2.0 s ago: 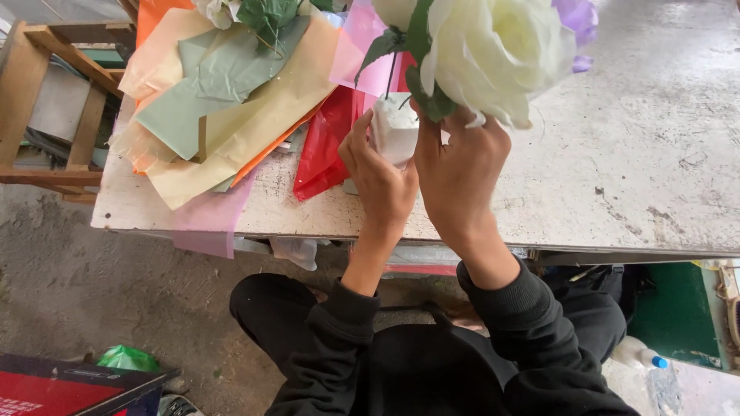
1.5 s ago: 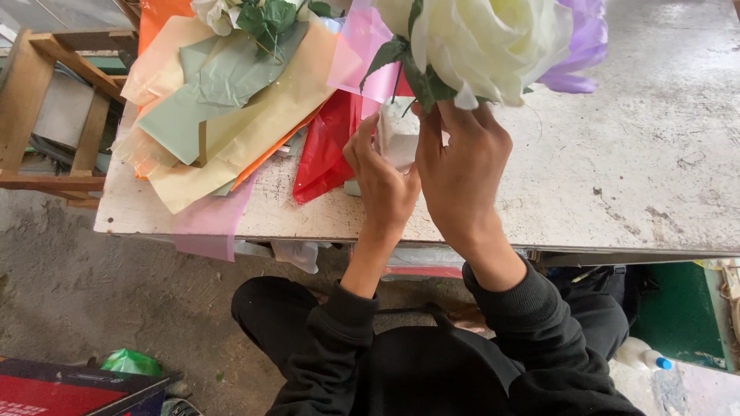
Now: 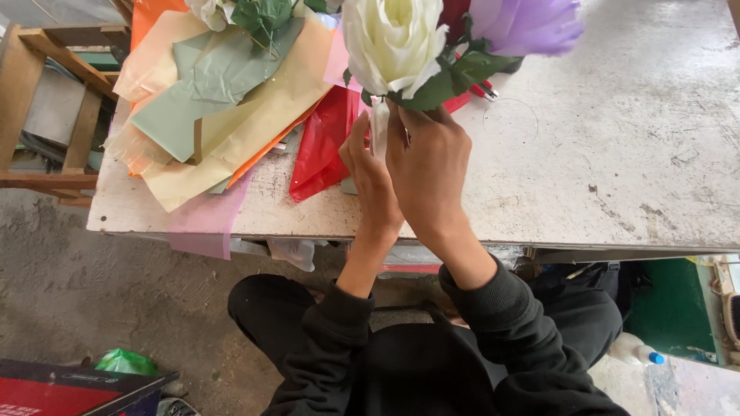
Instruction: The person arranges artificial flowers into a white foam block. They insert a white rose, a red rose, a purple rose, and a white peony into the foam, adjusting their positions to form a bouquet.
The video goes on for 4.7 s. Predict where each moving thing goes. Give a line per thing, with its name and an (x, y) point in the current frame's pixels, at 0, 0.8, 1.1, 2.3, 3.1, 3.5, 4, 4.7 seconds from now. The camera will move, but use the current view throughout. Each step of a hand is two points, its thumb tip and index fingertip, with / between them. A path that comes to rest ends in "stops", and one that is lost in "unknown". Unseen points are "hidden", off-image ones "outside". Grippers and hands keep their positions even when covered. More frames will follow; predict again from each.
white foam block with artificial flowers: (379, 129) (376, 130) (377, 131) (388, 148) (398, 139) (397, 139) (394, 136) (395, 144)
white artificial rose: (393, 44) (392, 37) (388, 26) (397, 65) (385, 37) (376, 33) (339, 35) hidden
left hand: (427, 157)/(365, 119) (431, 159)/(360, 126) (433, 161)/(360, 122) (426, 158)/(365, 121) (426, 148)/(367, 108) (423, 151)/(364, 111) (428, 141)/(361, 105) (371, 153)/(382, 104)
right hand: (400, 101)/(393, 114) (398, 98)/(395, 120) (392, 88)/(393, 104) (408, 125)/(402, 128) (419, 96)/(423, 111) (415, 99)/(419, 118) (420, 102)/(432, 95) (490, 124)/(467, 133)

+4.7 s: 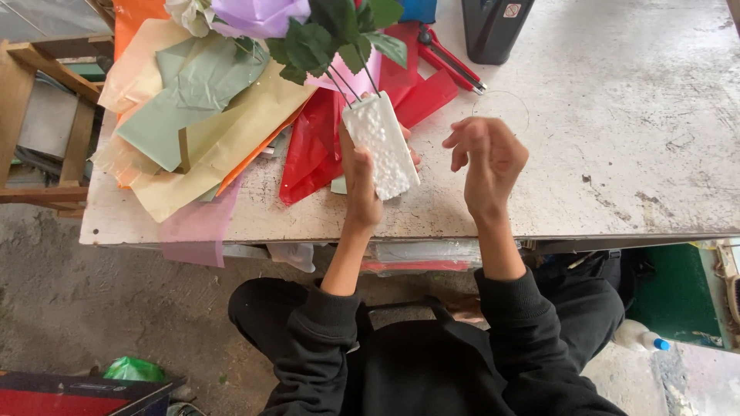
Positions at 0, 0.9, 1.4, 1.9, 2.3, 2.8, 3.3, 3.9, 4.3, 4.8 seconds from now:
white foam block with artificial flowers: (380, 146) (378, 139) (378, 140) (366, 133) (375, 135) (265, 164) (238, 177) (234, 179) (314, 155) (379, 141)
white artificial rose: hidden hidden hidden (255, 33) (310, 37) (114, 74) (97, 130) (84, 143) (210, 76) (362, 46)
large white artificial peony: (192, 14) (192, 14) (192, 14) hidden hidden hidden hidden hidden outside (706, 119)
left hand: (355, 156)/(366, 106) (364, 144)/(353, 102) (372, 143)/(355, 103) (403, 141)/(333, 105) (410, 146)/(339, 107) (310, 157)/(218, 151) (279, 170)/(202, 179) (270, 171)/(199, 180) (342, 162)/(275, 140) (405, 154)/(347, 121)
right hand: (475, 121)/(453, 131) (400, 176)/(412, 157) (403, 174)/(411, 159) (404, 169)/(406, 159) (469, 135)/(480, 101) (391, 105)/(378, 92) (269, 54)/(273, 56) outside (403, 81)/(407, 91) (495, 168)/(491, 159)

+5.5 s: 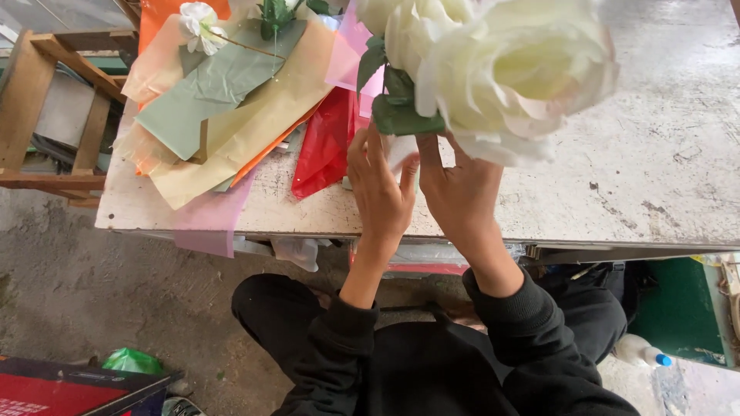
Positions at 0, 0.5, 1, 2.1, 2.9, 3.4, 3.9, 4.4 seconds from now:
large white artificial peony: (518, 79) (520, 60) (485, 102) (467, 46) (468, 59) (421, 48) (403, 59) (445, 45)
right hand: (426, 113)/(424, 117) (414, 118)/(410, 132) (412, 139)/(413, 134) (409, 111)/(400, 107) (404, 128)/(404, 135) (401, 123)/(396, 122) (395, 124)/(397, 131) (411, 117)/(418, 125)

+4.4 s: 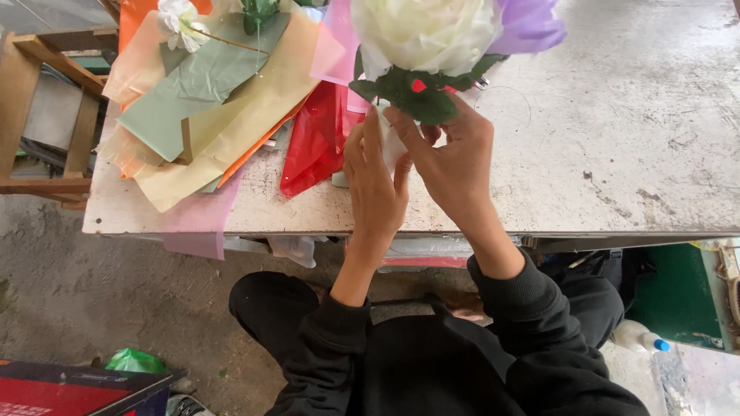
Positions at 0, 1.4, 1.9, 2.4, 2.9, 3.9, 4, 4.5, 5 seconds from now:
white foam block with artificial flowers: (390, 139) (390, 134) (388, 144) (390, 138) (389, 138) (363, 164) (359, 156) (348, 128) (334, 149)
large white artificial peony: (425, 35) (428, 31) (431, 54) (414, 46) (421, 40) hidden hidden hidden hidden
left hand: (408, 149)/(372, 110) (409, 148)/(376, 106) (409, 152)/(372, 109) (408, 151)/(372, 110) (407, 151)/(373, 111) (318, 156)/(395, 144) (326, 148)/(386, 128) (300, 132)/(360, 108) (301, 151)/(363, 132)
right hand: (394, 111)/(402, 119) (399, 106)/(401, 101) (399, 123)/(400, 130) (388, 121)/(400, 120) (393, 117)/(393, 122) (489, 123)/(473, 134) (484, 129)/(469, 140) (474, 134)/(463, 146) (470, 138)/(459, 149)

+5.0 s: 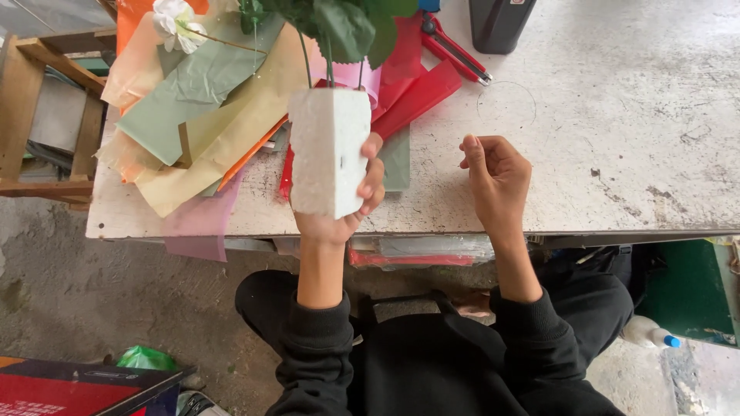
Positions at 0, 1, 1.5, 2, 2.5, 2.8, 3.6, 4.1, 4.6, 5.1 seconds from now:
white foam block with artificial flowers: (331, 151) (239, 131) (220, 141) (217, 139) (214, 139) (212, 139) (266, 146) (354, 166) stops
large white artificial peony: hidden (54, 59) (18, 116) (8, 107) (8, 109) (6, 110) (96, 92) (234, 72) stops
white artificial rose: (251, 1) (251, 1) (251, 1) (251, 1) outside outside outside (657, 69) (574, 53) (541, 31)
left hand: (298, 154)/(360, 133) (275, 129)/(183, 119) (243, 135)/(164, 143) (234, 143)/(167, 141) (232, 140)/(164, 139) (231, 141)/(165, 140) (289, 161)/(231, 127) (370, 192)/(329, 139) stops
right hand: (471, 136)/(460, 147) (467, 135)/(456, 145) (391, 85)/(395, 93) (268, 27)/(255, 36) (269, 29)/(278, 27) (282, 38)/(270, 45) (402, 30)/(410, 6) (461, 114)/(447, 101) (430, 107)/(413, 98) (426, 102)/(405, 95)

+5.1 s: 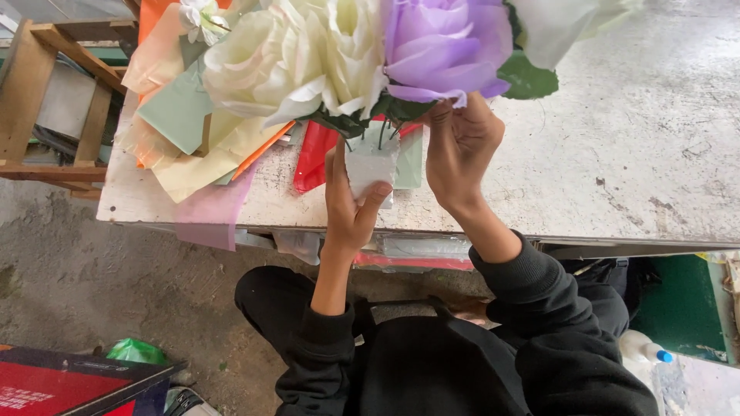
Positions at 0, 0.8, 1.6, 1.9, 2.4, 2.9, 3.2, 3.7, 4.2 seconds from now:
white foam block with artificial flowers: (370, 163) (367, 164) (361, 167) (361, 168) (366, 166) (374, 175) (395, 181) (429, 192) (463, 203)
white artificial rose: (353, 58) (344, 63) (314, 66) (314, 62) (333, 61) (352, 77) (361, 99) (497, 235) (455, 104)
large white artificial peony: (264, 65) (258, 74) (235, 86) (240, 82) (250, 76) (262, 112) (267, 139) (389, 264) (376, 116)
white artificial rose: (572, 25) (526, 40) (488, 44) (483, 57) (509, 57) (528, 63) (541, 95) (685, 217) (661, 136)
left hand: (389, 184)/(347, 130) (383, 183)/(341, 132) (375, 184)/(332, 135) (375, 185)/(334, 136) (381, 183)/(339, 132) (387, 184)/(348, 140) (395, 189)/(356, 138) (431, 245)/(398, 191) (467, 226)/(445, 177)
right hand: (445, 99)/(424, 92) (398, 123)/(388, 121) (382, 126)/(373, 121) (379, 136)/(376, 121) (392, 133)/(398, 115) (397, 143)/(411, 109) (398, 165)/(423, 131) (462, 201)/(470, 180) (516, 193)/(520, 187)

